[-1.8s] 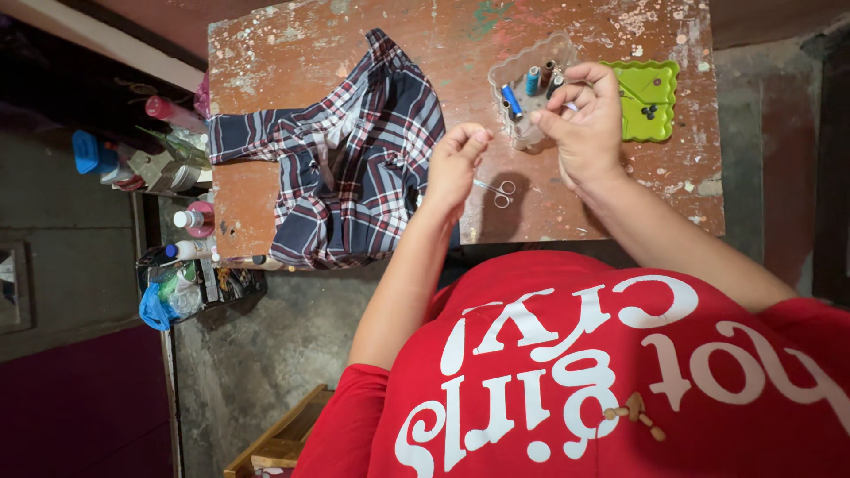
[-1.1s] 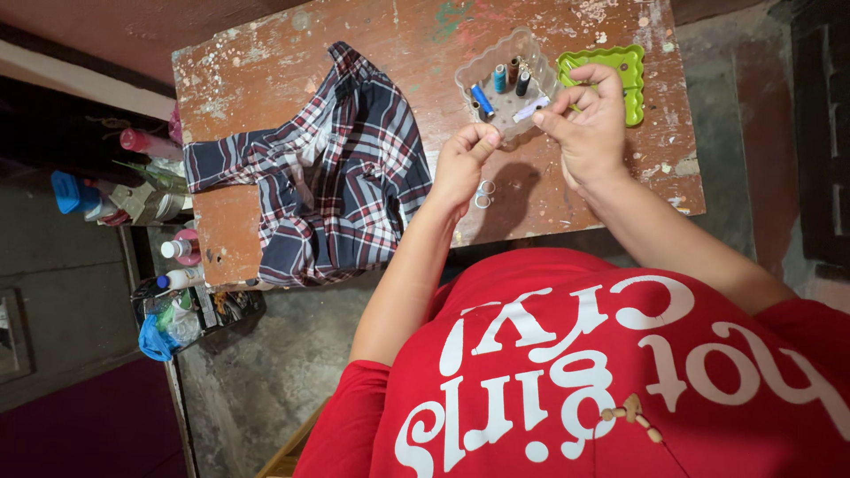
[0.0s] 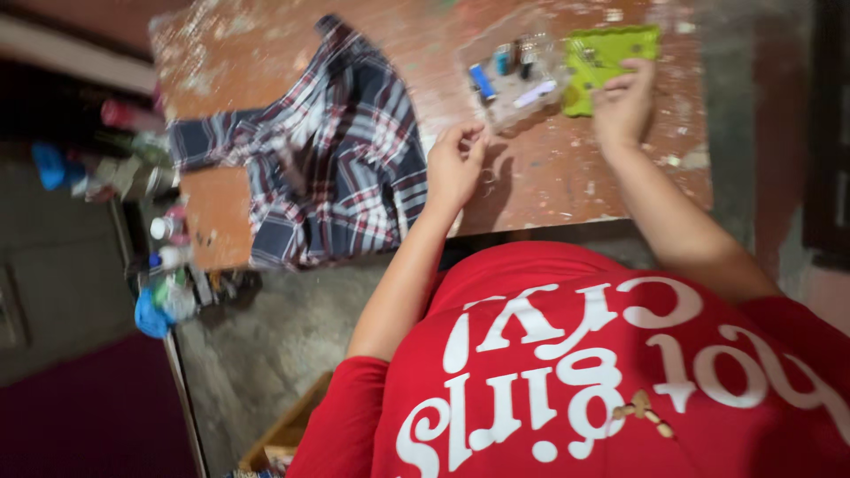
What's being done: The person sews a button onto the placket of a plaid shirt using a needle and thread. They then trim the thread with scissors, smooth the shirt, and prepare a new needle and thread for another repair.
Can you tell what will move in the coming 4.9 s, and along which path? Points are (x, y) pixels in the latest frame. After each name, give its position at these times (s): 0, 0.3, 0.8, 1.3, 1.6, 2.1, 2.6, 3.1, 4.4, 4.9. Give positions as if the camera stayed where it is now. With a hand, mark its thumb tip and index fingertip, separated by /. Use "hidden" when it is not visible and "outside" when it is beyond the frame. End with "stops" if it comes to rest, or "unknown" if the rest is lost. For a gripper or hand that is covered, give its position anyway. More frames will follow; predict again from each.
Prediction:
navy plaid shirt: (325, 157) (325, 157) (305, 151) (304, 159) (302, 144) (308, 128) (296, 124) (288, 129) (315, 147) (317, 155)
left hand: (484, 137)/(479, 124) (358, 163)/(347, 152) (211, 160)/(214, 170) (159, 75)/(167, 80) (137, 36)/(150, 57) outside (231, 10)/outside (279, 210)/(266, 202) (326, 196)/(315, 195) (338, 260)/(331, 253)
right hand: (594, 94)/(622, 66) (546, 130)/(554, 112) (320, 80)/(341, 47) (323, 0)/outside (318, 15)/outside (294, 103)/(307, 57) (295, 102)/(302, 58) (297, 143)/(298, 104) (433, 198)/(438, 180) (483, 180)/(477, 163)

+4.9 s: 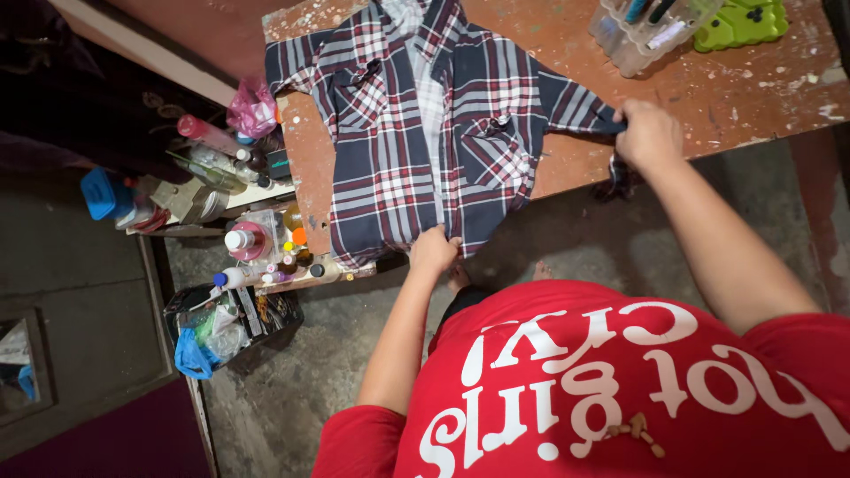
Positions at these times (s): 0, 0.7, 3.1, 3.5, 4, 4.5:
navy plaid shirt: (428, 133) (423, 112) (406, 72) (403, 72) (407, 78) (395, 56)
left hand: (461, 235)/(447, 231) (412, 98)/(405, 107) outside outside outside outside
right hand: (624, 133)/(617, 118) (437, 63)/(457, 25) outside outside outside (383, 10)/outside

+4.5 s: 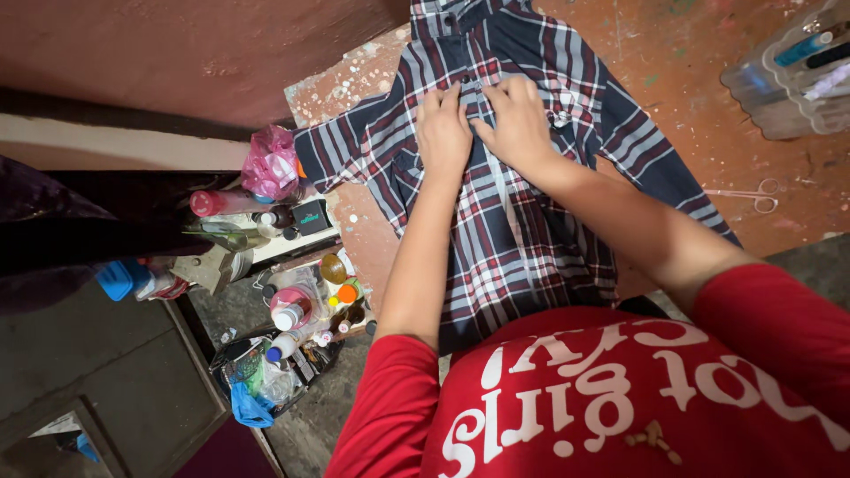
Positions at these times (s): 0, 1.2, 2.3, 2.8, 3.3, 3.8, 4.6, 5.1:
navy plaid shirt: (502, 173) (497, 185) (504, 209) (531, 217) (534, 238) (542, 237) (555, 237) (566, 247)
left hand: (463, 105)/(458, 82) (462, 158)/(459, 147) (488, 193)/(483, 176) (547, 276)/(540, 265) (574, 268)/(546, 270) (558, 275)/(545, 270) (557, 283)/(551, 272) (555, 331)/(535, 335)
right hand: (485, 122)/(491, 91) (508, 152)/(513, 124) (503, 187)/(506, 169) (549, 285)/(546, 263) (693, 245)/(727, 218) (748, 229)/(753, 224) (662, 255)/(669, 249) (691, 271)/(696, 242)

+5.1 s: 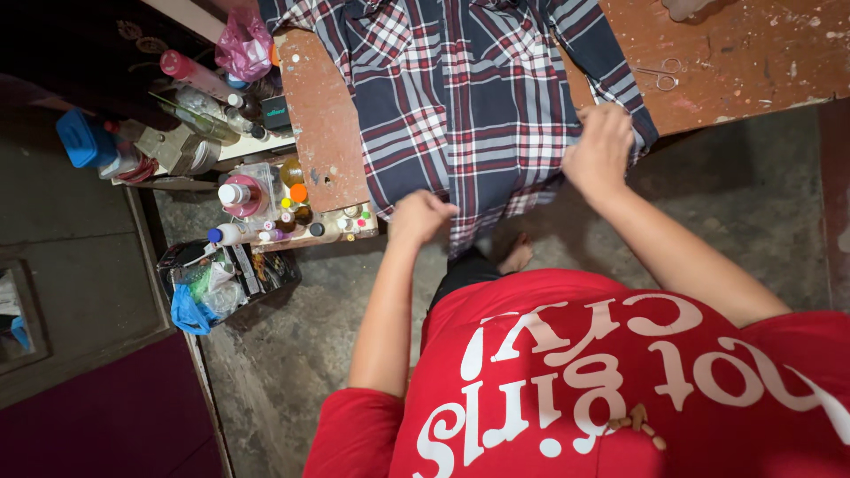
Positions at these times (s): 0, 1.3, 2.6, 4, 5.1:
navy plaid shirt: (458, 100) (451, 68) (489, 46) stops
left hand: (448, 201)/(432, 207) (476, 148)/(463, 127) (711, 35)/(707, 28) (711, 4)/outside outside
right hand: (575, 146)/(581, 113) (500, 154)/(504, 116) (836, 43)/(839, 28) outside outside

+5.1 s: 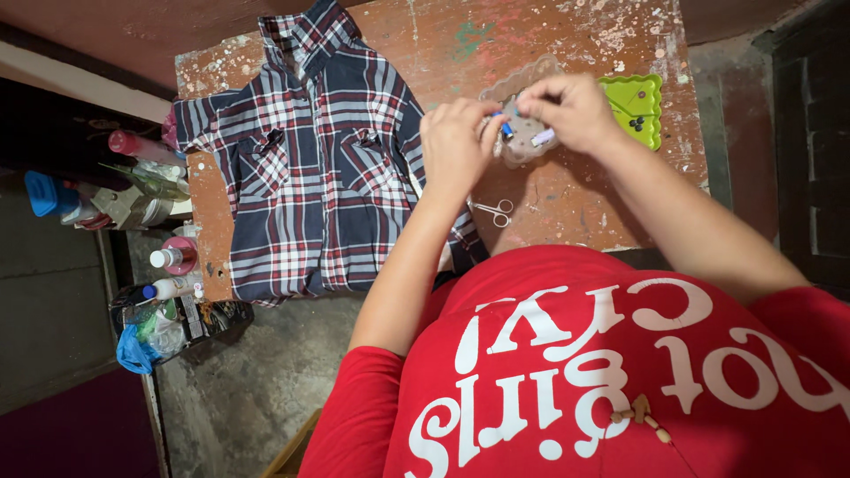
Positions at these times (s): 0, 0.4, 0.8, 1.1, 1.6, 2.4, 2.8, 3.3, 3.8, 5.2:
length of thin thread: (511, 106) (509, 85) (507, 82) (508, 106) (512, 144) (572, 156) hidden hidden hidden hidden
left hand: (503, 120)/(496, 113) (504, 108)/(491, 98) (503, 88)/(494, 65) (501, 106)/(501, 98) (506, 140)/(494, 148) (558, 148)/(546, 155) (616, 132)/(607, 127) (615, 131)/(607, 124) (604, 128)/(597, 123) (621, 110)/(616, 103)
right hand: (524, 106)/(521, 104) (525, 66)/(523, 63) (517, 81)/(514, 81) (516, 113)/(512, 111) (515, 146)/(512, 148) (584, 158)/(581, 159) (593, 181)/(591, 178) (592, 179)/(590, 174) (589, 178)/(587, 178) (595, 173)/(593, 174)

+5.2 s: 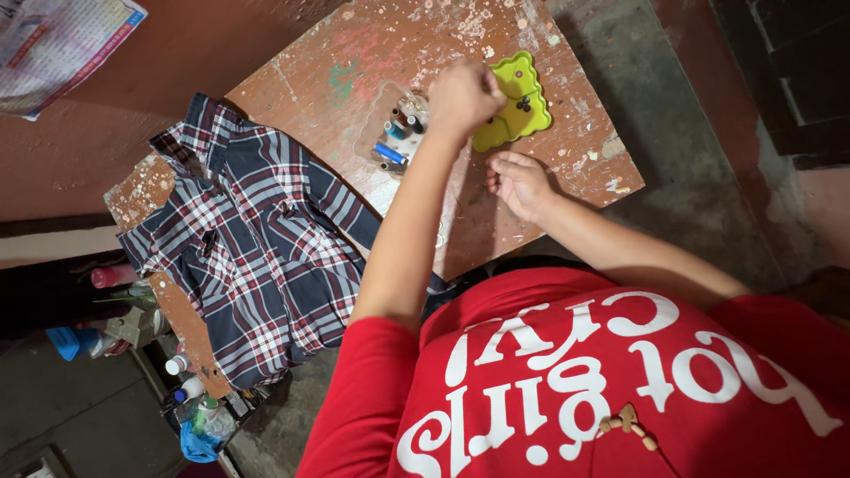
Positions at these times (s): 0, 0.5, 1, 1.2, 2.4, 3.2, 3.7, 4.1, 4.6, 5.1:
sewing needle: hidden (377, 154) (300, 190) (303, 192) (318, 202) (303, 197) (295, 194) (281, 197) (273, 201) (269, 204)
length of thin thread: hidden (418, 163) (312, 198) (314, 196) (328, 186) (312, 186) (290, 191) (274, 199) stops
left hand: (491, 97)/(485, 90) (364, 161)/(356, 148) (291, 206)/(291, 195) (284, 204)/(293, 196) (311, 202)/(317, 198) (291, 214)/(284, 203) (290, 201)/(292, 193) (274, 205)/(274, 193) (269, 210)/(271, 201) (267, 213)/(268, 205)
right hand: (496, 161)/(494, 162) (431, 161)/(428, 162) (321, 197)/(320, 195) (313, 195)/(309, 193) (324, 180)/(324, 178) (315, 182)/(315, 185) (294, 190)/(298, 191) (278, 197)/(284, 195) (276, 201)/(277, 199) (276, 201)/(275, 199)

